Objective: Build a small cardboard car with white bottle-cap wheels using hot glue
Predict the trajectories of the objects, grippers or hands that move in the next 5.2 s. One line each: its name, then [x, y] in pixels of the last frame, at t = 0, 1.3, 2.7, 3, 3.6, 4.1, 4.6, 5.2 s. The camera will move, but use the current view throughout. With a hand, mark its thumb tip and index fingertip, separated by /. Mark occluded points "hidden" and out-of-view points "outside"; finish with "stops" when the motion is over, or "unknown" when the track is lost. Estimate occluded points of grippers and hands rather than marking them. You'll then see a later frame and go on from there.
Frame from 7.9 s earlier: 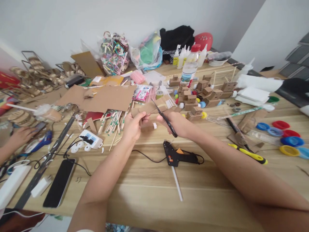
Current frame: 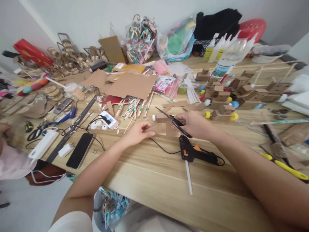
black scissors: [174, 121] [180, 116] [177, 118] [177, 117] [177, 118] [177, 119] [178, 118] [193, 107]
brown cardboard strip: [170, 128] [164, 140] stops
small cardboard rectangle: [158, 129] [158, 96] [161, 99] [162, 99] [164, 102] [165, 110] [168, 110] [159, 104]
left hand: [156, 134]/[149, 132] [170, 99]/[160, 98] [172, 104]/[161, 103] [172, 104]/[162, 104] [178, 107]/[162, 110] [175, 99]/[161, 106] [177, 102]/[162, 108] [165, 92]/[153, 101]
right hand: [171, 127]/[176, 130] [176, 114]/[176, 126] [163, 116]/[173, 126] [162, 116]/[171, 128] [162, 116]/[170, 128] [162, 118]/[170, 127] [163, 118]/[169, 127] [180, 111]/[195, 114]

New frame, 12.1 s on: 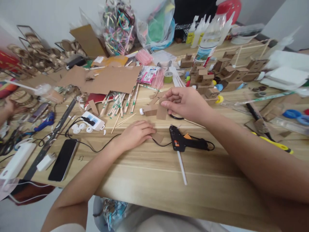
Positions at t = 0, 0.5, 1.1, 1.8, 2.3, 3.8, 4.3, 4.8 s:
brown cardboard strip: [157, 137] [145, 121] [155, 114] [152, 118] [151, 118] [150, 134] stops
small cardboard rectangle: [162, 109] [153, 118] [157, 106] [151, 112] [152, 112] [146, 112] [152, 118] [151, 114]
left hand: [151, 135]/[155, 134] [146, 122]/[145, 124] [160, 113]/[152, 112] [153, 118]/[148, 114] [155, 118]/[148, 113] [151, 110]/[142, 109] [155, 116]/[146, 113] [155, 118]/[148, 114]
right hand: [158, 105]/[163, 103] [155, 120]/[151, 122] [157, 111]/[154, 110] [154, 112]/[149, 115] [154, 111]/[150, 115] [150, 119]/[150, 119] [151, 116]/[153, 114] [151, 116]/[153, 116]

